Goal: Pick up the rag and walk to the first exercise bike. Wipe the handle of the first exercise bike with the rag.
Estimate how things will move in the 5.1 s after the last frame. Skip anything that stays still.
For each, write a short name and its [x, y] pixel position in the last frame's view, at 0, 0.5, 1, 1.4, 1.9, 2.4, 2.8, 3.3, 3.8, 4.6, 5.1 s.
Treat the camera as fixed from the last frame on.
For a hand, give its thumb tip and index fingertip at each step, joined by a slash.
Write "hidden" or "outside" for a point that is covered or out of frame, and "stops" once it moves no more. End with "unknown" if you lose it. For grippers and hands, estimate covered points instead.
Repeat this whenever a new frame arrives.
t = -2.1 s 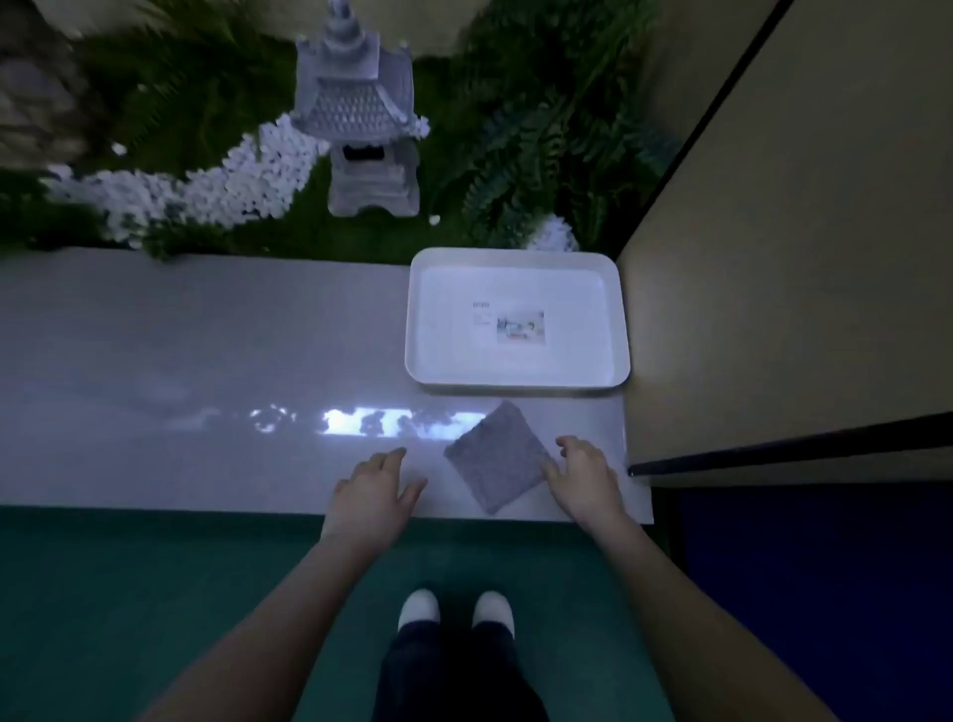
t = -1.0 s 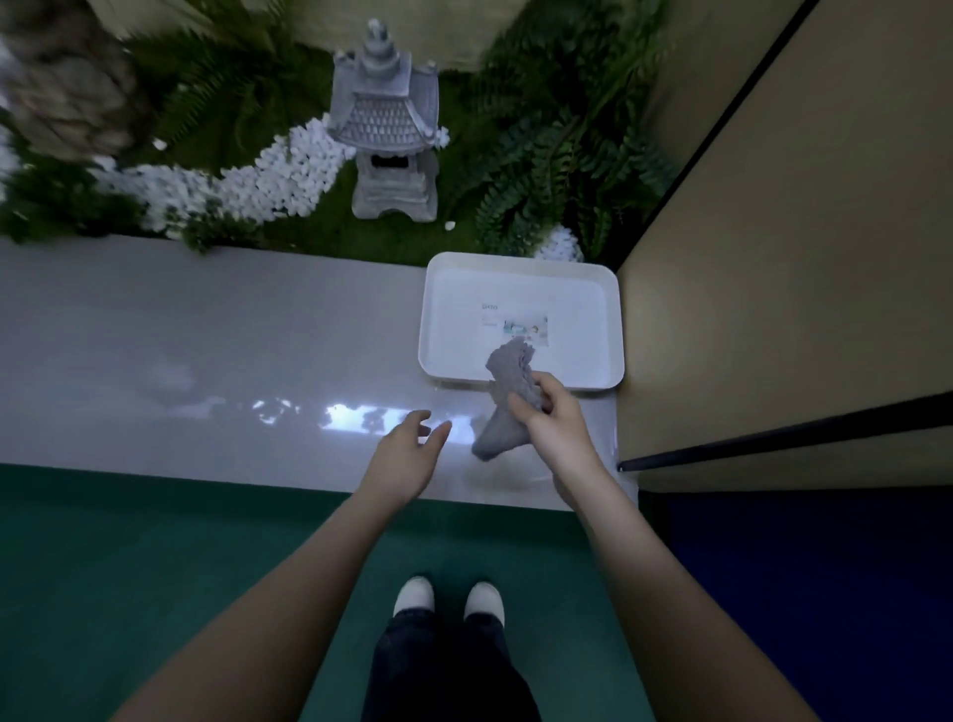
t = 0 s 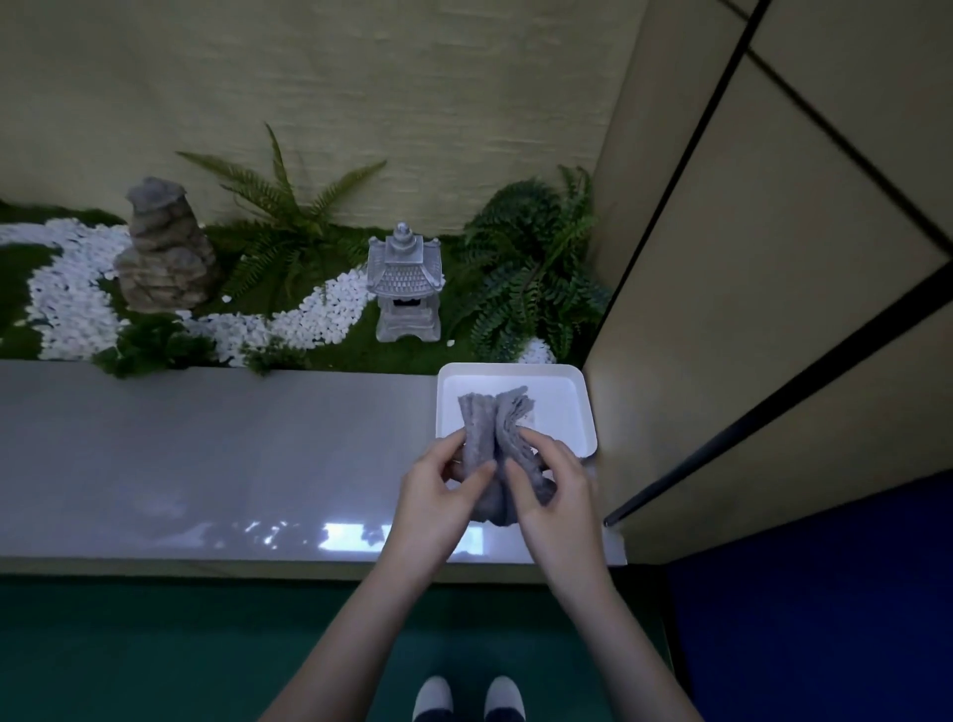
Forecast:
gray rag: [496, 451] [501, 466] [453, 496] [438, 629] outside outside hidden hidden hidden hidden hidden
left hand: [491, 461]/[500, 437] [511, 536]/[494, 459] [350, 565]/[346, 536] outside outside unknown
right hand: [511, 462]/[509, 432] [496, 470]/[505, 462] [459, 469]/[452, 459] [436, 608]/[417, 598] outside unknown

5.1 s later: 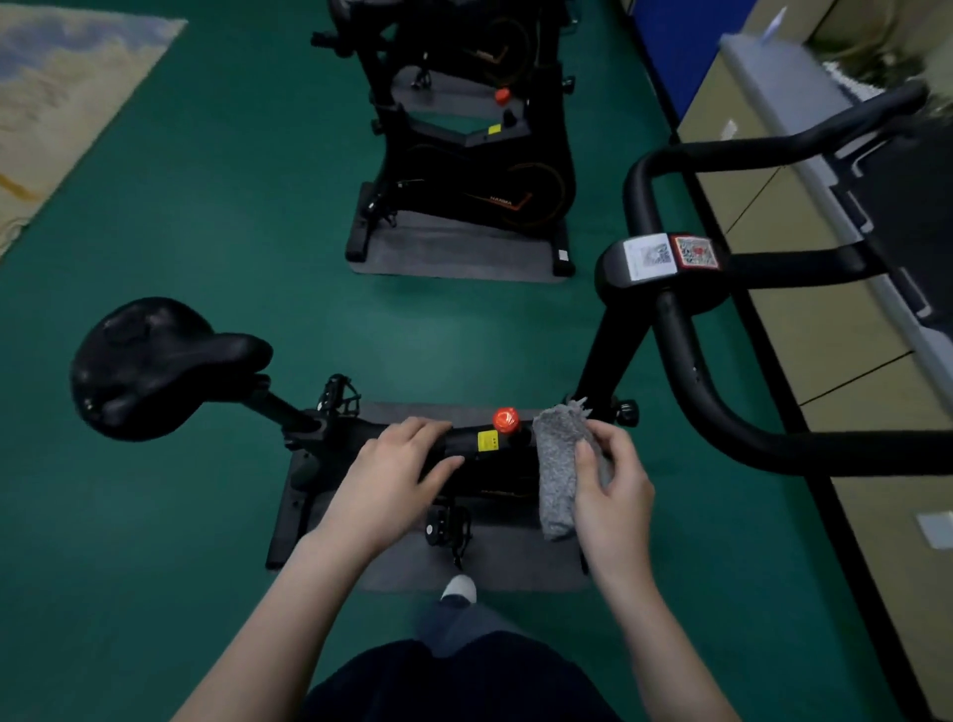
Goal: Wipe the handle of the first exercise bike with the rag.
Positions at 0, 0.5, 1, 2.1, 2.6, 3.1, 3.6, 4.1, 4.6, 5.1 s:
gray rag: [561, 467] [574, 366] [681, 303] [679, 313] [695, 350] [696, 347] [701, 353] [609, 374] [610, 339] [625, 371]
left hand: [459, 452]/[449, 416] [518, 341]/[520, 309] [600, 261]/[622, 238] [655, 268]/[683, 247] [656, 268]/[679, 249] [650, 327]/[704, 270] [660, 317]/[702, 271] [667, 295]/[702, 272] [665, 270]/[695, 274] [658, 289]/[693, 276]
right hand: [580, 442]/[577, 425] [597, 347]/[597, 325] [714, 294]/[747, 269] [682, 310]/[698, 301] [691, 356]/[713, 340] [727, 316]/[731, 310] [722, 320]/[715, 315] [629, 364]/[671, 362] [630, 331]/[658, 336] [645, 368]/[662, 367]

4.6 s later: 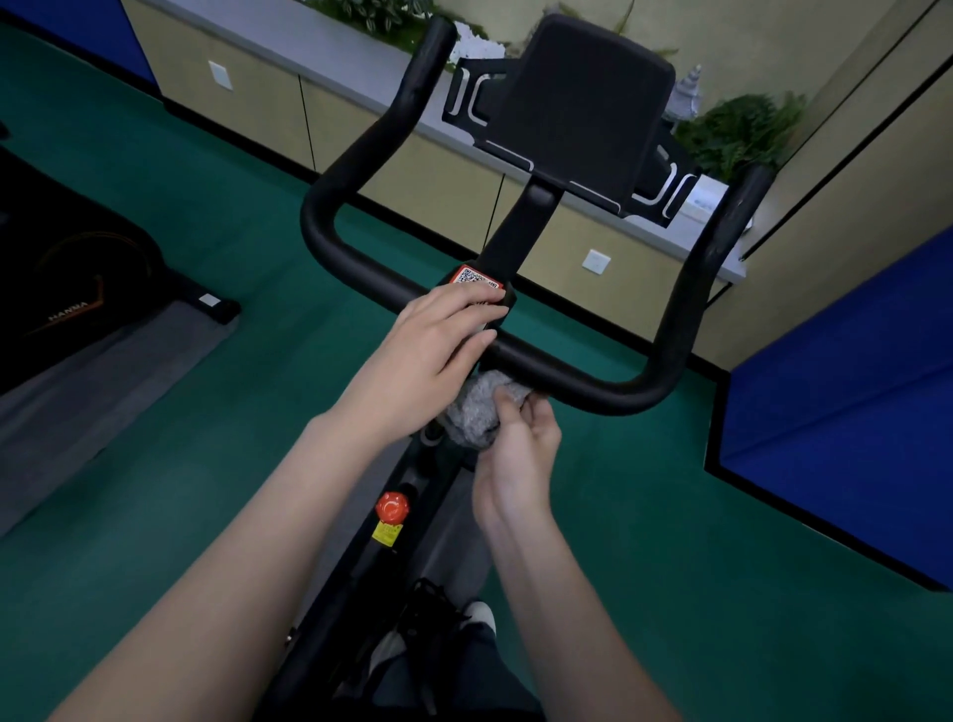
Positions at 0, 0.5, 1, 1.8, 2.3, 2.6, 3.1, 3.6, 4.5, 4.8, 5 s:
gray rag: [479, 408] [526, 424] [564, 438] [664, 404] [623, 380] [635, 367] [630, 361] [682, 378] [622, 423] [660, 413] [680, 399]
left hand: [487, 330]/[502, 308] [497, 349]/[504, 312] [558, 384]/[547, 341] [562, 382]/[547, 342] [563, 383]/[547, 343] [589, 395]/[560, 347] [607, 405]/[578, 372] [611, 402]/[580, 371] [596, 393]/[580, 368] [618, 388]/[591, 365] [635, 397]/[608, 375]
right hand: [492, 390]/[504, 367] [540, 409]/[543, 392] [581, 419]/[580, 404] [658, 395]/[666, 374] [605, 386]/[614, 367] [624, 369]/[622, 353] [609, 364]/[602, 368] [677, 382]/[685, 361] [658, 413]/[657, 395] [680, 401]/[694, 385] [668, 394]/[688, 370]

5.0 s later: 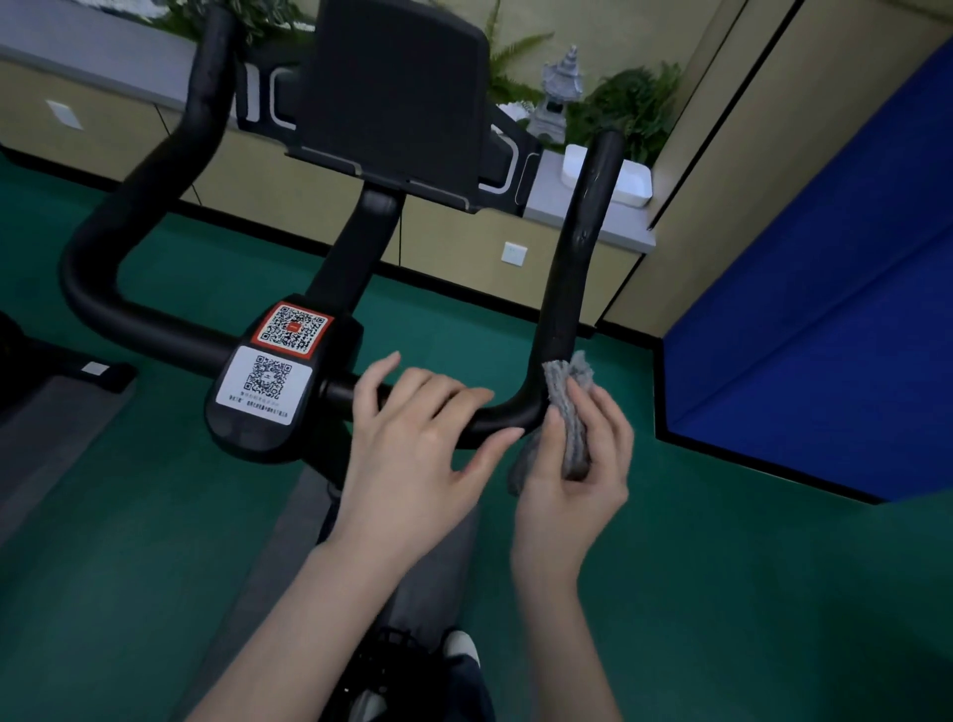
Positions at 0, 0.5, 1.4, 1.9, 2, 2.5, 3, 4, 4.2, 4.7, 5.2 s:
gray rag: [564, 414] [549, 328] [547, 313] [589, 312] [590, 327] [586, 336] [565, 391] [607, 245] [594, 257] [566, 231] [544, 255]
left hand: [512, 423]/[484, 400] [516, 421]/[491, 406] [574, 362]/[526, 364] [578, 360]/[538, 357] [579, 360]/[539, 352] [580, 359]/[540, 349] [599, 337]/[561, 307] [589, 307]/[556, 285] [591, 308]/[560, 288] [588, 312]/[555, 289] [582, 302]/[552, 288]
right hand: [551, 410]/[568, 379] [545, 343]/[529, 320] [538, 307]/[518, 314] [586, 320]/[581, 292] [586, 331]/[586, 301] [583, 328]/[594, 308] [559, 348]/[541, 331] [595, 255]/[599, 228] [583, 268]/[578, 248] [559, 247]/[550, 236] [535, 244]/[522, 240]

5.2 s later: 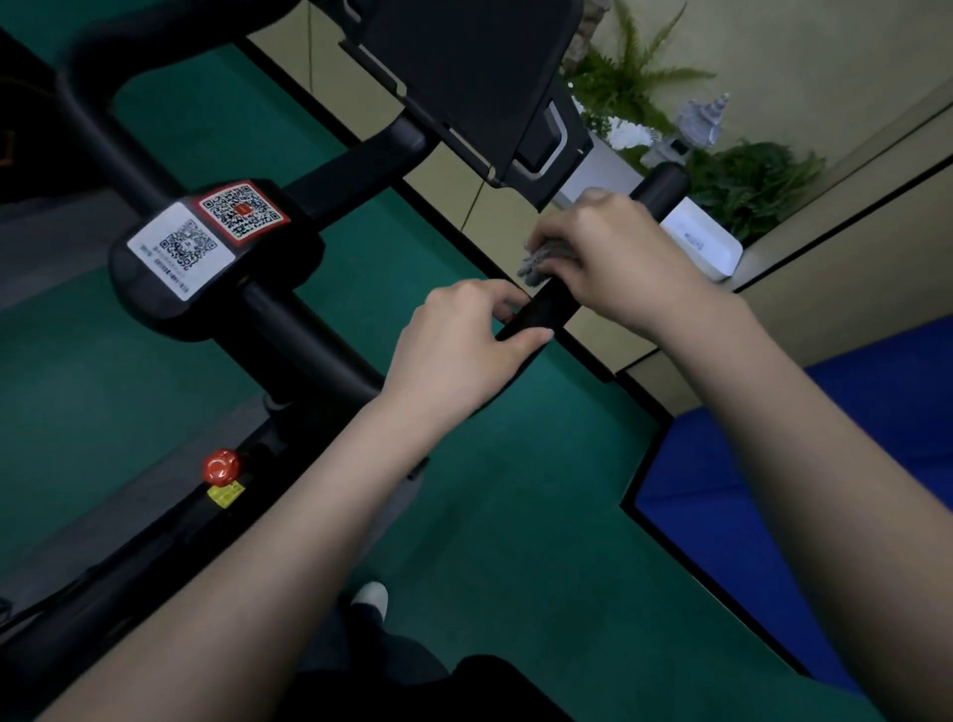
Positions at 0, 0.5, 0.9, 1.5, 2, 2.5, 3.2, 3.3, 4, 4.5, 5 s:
gray rag: [545, 262] [559, 235] [556, 233] [633, 214] [631, 281] [543, 360] [593, 317] [605, 303] [681, 188] [648, 173] [693, 159]
left hand: [554, 326]/[534, 298] [554, 331]/[531, 299] [551, 332]/[532, 296] [562, 326]/[539, 283] [574, 301]/[568, 262] [573, 300]/[575, 262] [583, 292]/[574, 250] [591, 281]/[582, 241] [600, 266]/[597, 233] [604, 264]/[595, 237] [601, 261]/[592, 245]
right hand: [539, 246]/[530, 236] [572, 225]/[559, 230] [564, 242]/[557, 238] [635, 230]/[635, 208] [635, 281]/[657, 264] [562, 321]/[546, 304] [607, 294]/[621, 279] [622, 282]/[641, 265] [664, 201]/[674, 178] [641, 162]/[625, 169] [691, 138]/[676, 134]

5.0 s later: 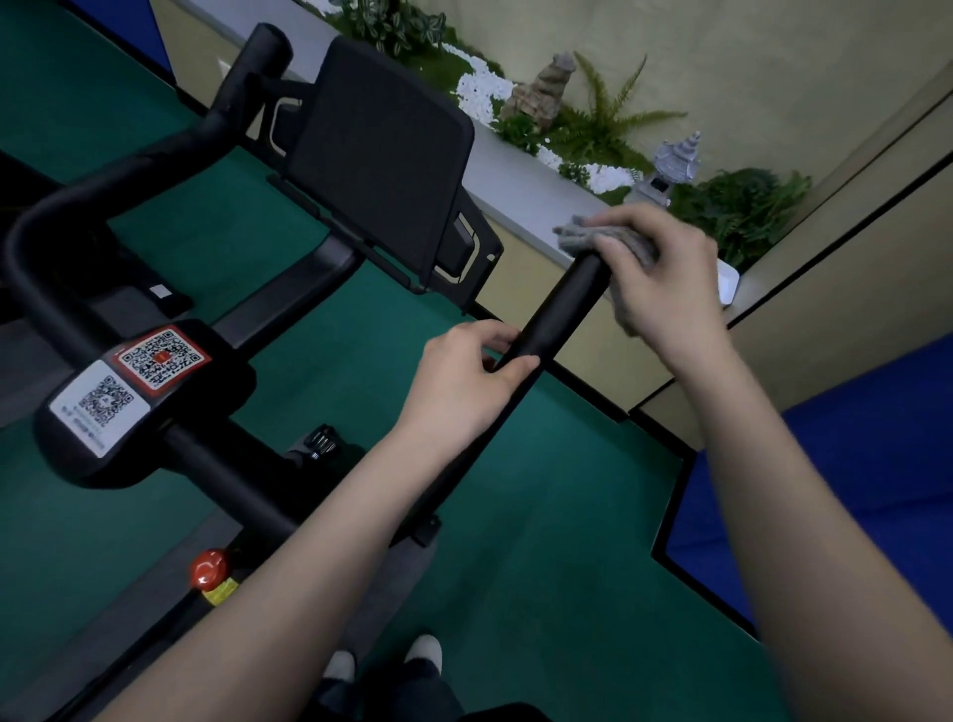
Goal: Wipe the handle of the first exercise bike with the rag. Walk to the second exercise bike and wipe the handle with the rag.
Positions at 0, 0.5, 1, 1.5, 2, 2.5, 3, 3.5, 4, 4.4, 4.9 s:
gray rag: [608, 247] [555, 390] [594, 477] [740, 586] outside [909, 664] [830, 450] [791, 339] [756, 277] [668, 214] [570, 163]
left hand: [534, 352]/[526, 335] [531, 354]/[527, 336] [547, 389]/[533, 331] [695, 526]/[682, 452] [718, 589]/[692, 529] [703, 557]/[682, 504] [661, 429]/[632, 398] [654, 371]/[621, 355] [655, 311]/[622, 300] [575, 253]/[545, 246] [499, 230]/[468, 233]
right hand: [602, 229]/[587, 225] [568, 349]/[562, 336] [609, 449]/[604, 435] [755, 561]/[753, 542] outside [918, 646]/[927, 634] [836, 435]/[839, 425] [786, 326]/[792, 315] [751, 264]/[751, 254] [661, 204]/[660, 195] [561, 153]/[556, 147]

